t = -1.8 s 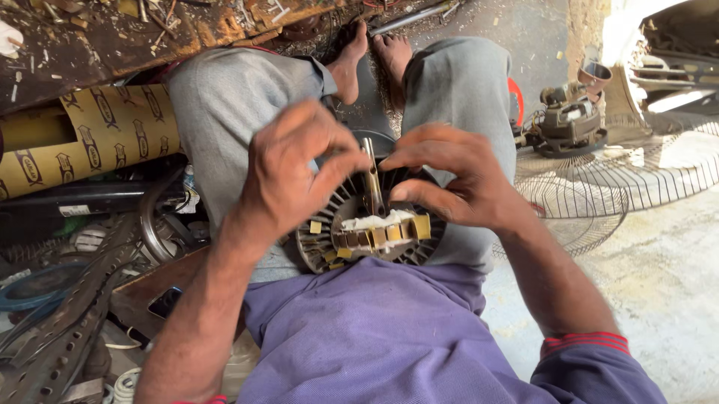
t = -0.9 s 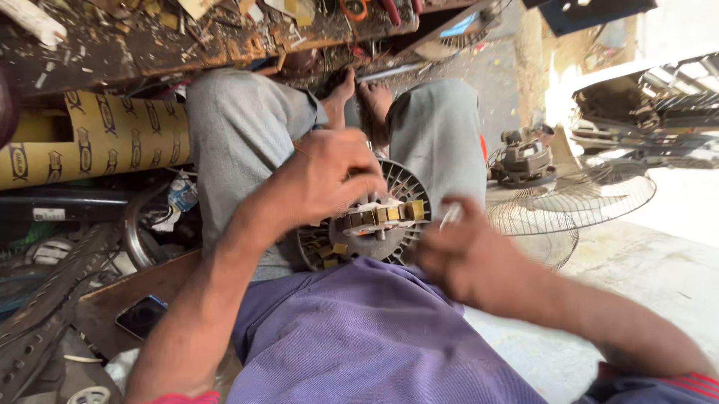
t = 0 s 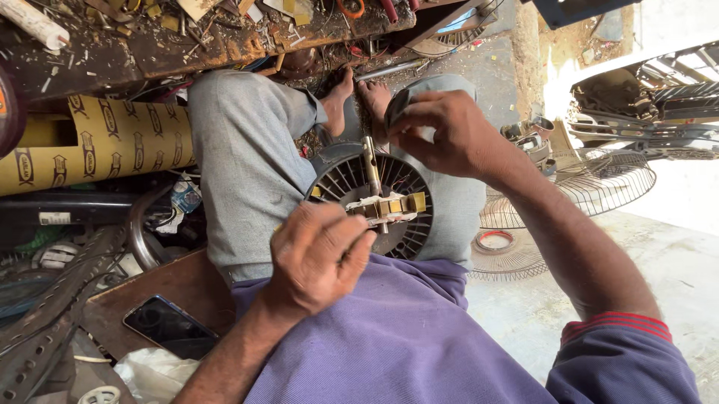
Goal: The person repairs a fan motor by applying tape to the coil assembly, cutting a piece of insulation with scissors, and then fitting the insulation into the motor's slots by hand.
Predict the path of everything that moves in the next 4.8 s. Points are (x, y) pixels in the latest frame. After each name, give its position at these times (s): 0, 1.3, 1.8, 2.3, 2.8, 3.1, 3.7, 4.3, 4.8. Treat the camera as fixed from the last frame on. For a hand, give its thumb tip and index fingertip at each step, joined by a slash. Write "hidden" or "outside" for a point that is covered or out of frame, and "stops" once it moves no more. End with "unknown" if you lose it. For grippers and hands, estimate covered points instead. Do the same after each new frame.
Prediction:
fan motor stator with metal shaft and yellow insulation: (382, 208) (387, 196) (393, 198) (377, 189) (336, 216) (322, 229) (310, 252) (327, 247) (310, 227)
left hand: (376, 236)/(364, 224) (384, 218)/(381, 202) (390, 214)/(390, 202) (325, 165)/(315, 140) (291, 176)/(292, 160) (242, 194)/(226, 169) (304, 262)/(287, 236) (314, 257)/(294, 232) (343, 231)/(300, 176)
right hand: (394, 143)/(387, 136) (408, 214)/(414, 198) (408, 207)/(415, 193) (413, 200)/(409, 179) (376, 217)/(371, 203) (373, 225)/(364, 202) (311, 226)/(297, 230) (311, 198)/(309, 195) (308, 179)/(301, 177)

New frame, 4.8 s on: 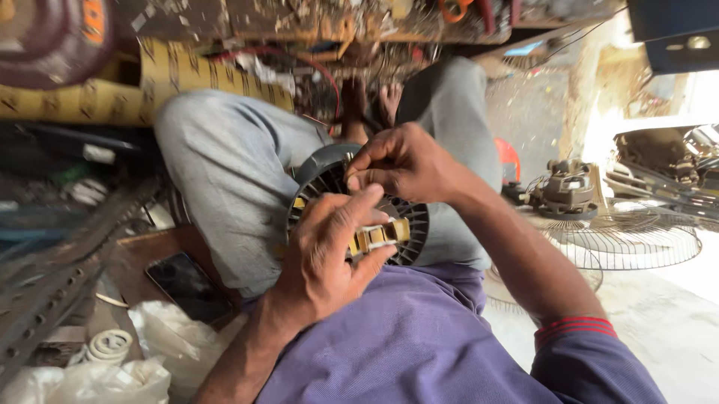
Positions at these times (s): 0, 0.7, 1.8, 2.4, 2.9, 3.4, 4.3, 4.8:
fan motor stator with metal shaft and yellow insulation: (368, 235) (358, 225) (371, 252) stops
thin copper winding wire: hidden (350, 207) hidden (434, 261) (391, 147) hidden hidden hidden
left hand: (394, 246)/(378, 182) (356, 187)/(343, 188) (367, 186)/(350, 186) (376, 271)/(379, 258) (373, 182)/(362, 182) (387, 287)/(379, 280) (373, 257)/(368, 245) (383, 207)/(372, 200)
right hand: (362, 180)/(355, 176) (394, 204)/(377, 200) (406, 244)/(401, 239) (449, 272)/(447, 256) (424, 223)/(418, 220) (392, 226)/(396, 214) (418, 283)/(408, 272) (454, 274)/(421, 268)

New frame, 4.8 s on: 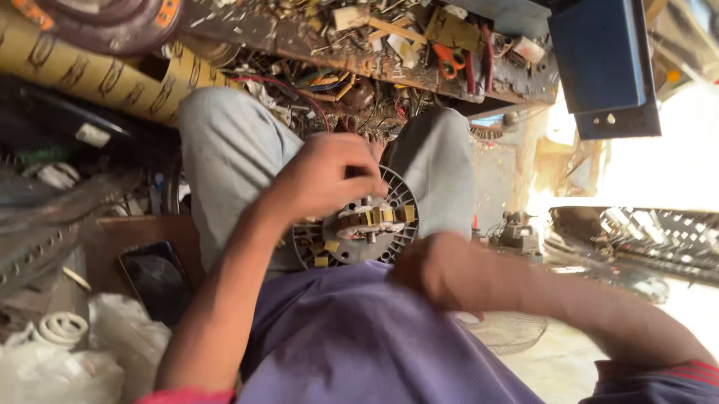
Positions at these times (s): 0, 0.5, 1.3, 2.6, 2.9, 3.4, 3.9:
left hand: (381, 188)/(371, 182) (379, 195)/(368, 184) (369, 226)/(367, 210) (378, 223)/(374, 217) (373, 193)/(371, 184) (362, 223)/(351, 223) (387, 254)/(389, 253)
right hand: (433, 266)/(403, 260) (419, 237)/(416, 232) (418, 261)/(410, 255) (409, 164)/(401, 158) (417, 279)/(405, 272) (385, 176)/(379, 172) (397, 191)/(398, 182)

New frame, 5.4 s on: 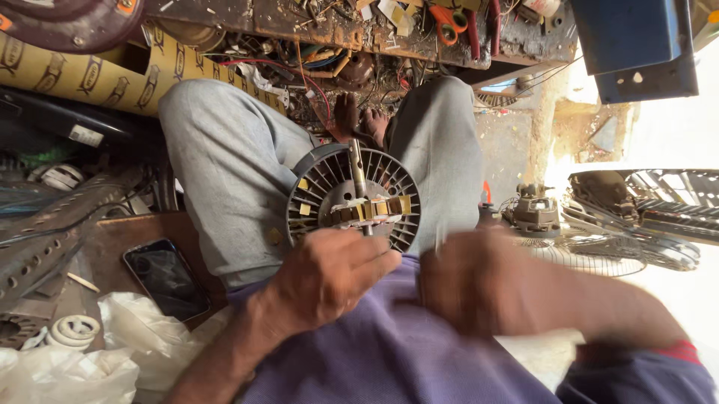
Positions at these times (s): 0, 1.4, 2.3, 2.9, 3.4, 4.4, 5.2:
fan motor stator with metal shaft and yellow insulation: (366, 210) (388, 215) (376, 214) stops
thin copper winding wire: hidden hidden hidden hidden hidden (421, 201) (460, 157)
left hand: (377, 259)/(389, 248) (392, 214)/(386, 203) (355, 225)/(350, 199) (372, 179)/(364, 174) (407, 183)/(394, 176) (353, 215)/(352, 206) (411, 218)/(405, 212)
right hand: (436, 284)/(426, 274) (405, 197)/(406, 183) (374, 178)/(349, 180) (419, 273)/(401, 264) (432, 173)/(437, 165) (441, 225)/(431, 215) (468, 164)/(468, 157)

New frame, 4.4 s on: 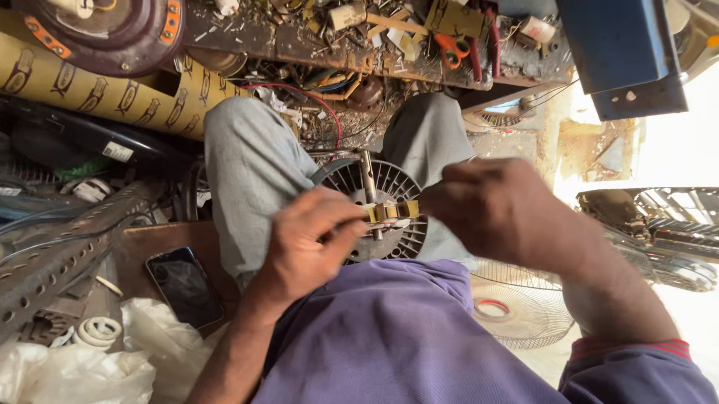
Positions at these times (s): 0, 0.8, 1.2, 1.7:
thin copper winding wire: (420, 200) (454, 156) (469, 158) hidden
left hand: (357, 214)/(356, 205) (412, 217)/(405, 211) (407, 191)/(398, 189) (393, 201)/(391, 189)
right hand: (440, 223)/(430, 213) (461, 162)/(461, 155) (483, 156)/(486, 147) (540, 184)/(548, 147)

